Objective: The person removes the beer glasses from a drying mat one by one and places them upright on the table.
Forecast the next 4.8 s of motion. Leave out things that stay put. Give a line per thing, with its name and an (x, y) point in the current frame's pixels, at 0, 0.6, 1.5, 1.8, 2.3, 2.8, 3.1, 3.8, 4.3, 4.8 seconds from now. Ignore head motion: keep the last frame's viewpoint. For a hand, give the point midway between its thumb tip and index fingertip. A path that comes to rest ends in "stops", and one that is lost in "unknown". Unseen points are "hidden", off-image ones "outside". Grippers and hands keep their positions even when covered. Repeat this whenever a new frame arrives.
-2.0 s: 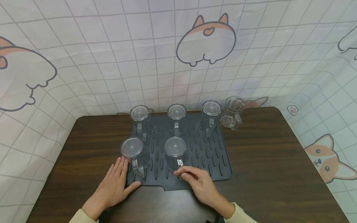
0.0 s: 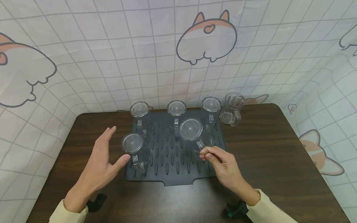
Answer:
clear beer mug with handle: (195, 136) (200, 130) (204, 131) (203, 132) (202, 136) (200, 138) (201, 138) (200, 140) stops
left hand: (125, 139) (131, 130) (158, 136) (164, 138) (172, 141) (178, 143) (181, 143) (183, 143) (185, 144) (183, 146)
right hand: (202, 153) (204, 149) (205, 151) (204, 154) (202, 158) (200, 161) (201, 160) (201, 162) (201, 164) (197, 166)

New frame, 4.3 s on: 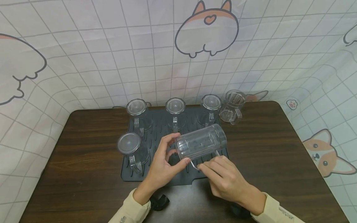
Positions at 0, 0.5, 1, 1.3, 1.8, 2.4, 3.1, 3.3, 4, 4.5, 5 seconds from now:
clear beer mug with handle: (201, 141) (199, 141) (195, 139) (194, 139) (193, 137) (195, 135) (197, 134) (198, 134) (201, 134) stops
left hand: (184, 145) (182, 146) (178, 145) (177, 144) (177, 143) (178, 142) (180, 141) (182, 141) (184, 142) stops
right hand: (201, 166) (197, 168) (199, 163) (208, 155) (228, 139) (226, 139) (220, 143) stops

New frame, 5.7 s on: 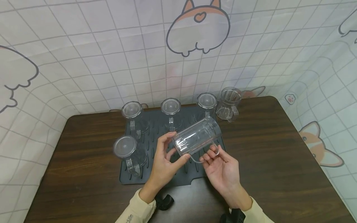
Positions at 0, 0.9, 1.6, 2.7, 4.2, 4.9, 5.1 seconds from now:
clear beer mug with handle: (197, 136) (198, 134) (205, 132) (224, 123) (267, 107) (277, 103) (276, 103)
left hand: (181, 143) (178, 141) (165, 136) (142, 137) (120, 155) (122, 161) (125, 163)
right hand: (215, 145) (218, 145) (225, 143) (243, 137) (281, 127) (285, 120) (282, 120)

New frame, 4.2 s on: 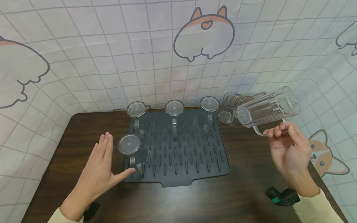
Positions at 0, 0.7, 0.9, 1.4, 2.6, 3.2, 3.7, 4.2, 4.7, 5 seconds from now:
clear beer mug with handle: (268, 108) (277, 104) (276, 105) (270, 105) (254, 107) (251, 109) stops
left hand: (125, 151) (126, 158) (128, 160) (133, 163) (136, 163) (136, 163) unknown
right hand: (282, 127) (285, 121) (282, 121) (274, 117) (258, 115) (254, 116) (252, 117) (251, 117) (252, 116) (254, 116)

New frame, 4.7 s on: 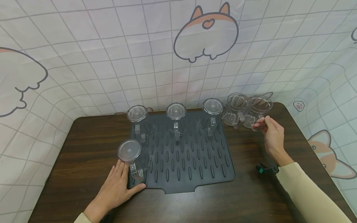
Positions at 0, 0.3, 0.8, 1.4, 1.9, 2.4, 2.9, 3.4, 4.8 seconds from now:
right hand: (258, 118) (260, 118) (272, 118) (276, 123) (261, 131) (234, 143) (211, 149) (191, 154) (151, 160)

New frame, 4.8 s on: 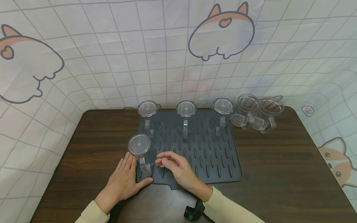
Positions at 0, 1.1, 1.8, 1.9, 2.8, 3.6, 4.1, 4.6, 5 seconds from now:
clear beer mug with handle: (143, 151) (143, 151) (143, 150) (144, 150) (149, 148) (165, 146) (177, 146) (187, 150) (196, 151)
right hand: (160, 156) (141, 168) (142, 168) (143, 168) (150, 167) (166, 164) (180, 165) (192, 169) (201, 170)

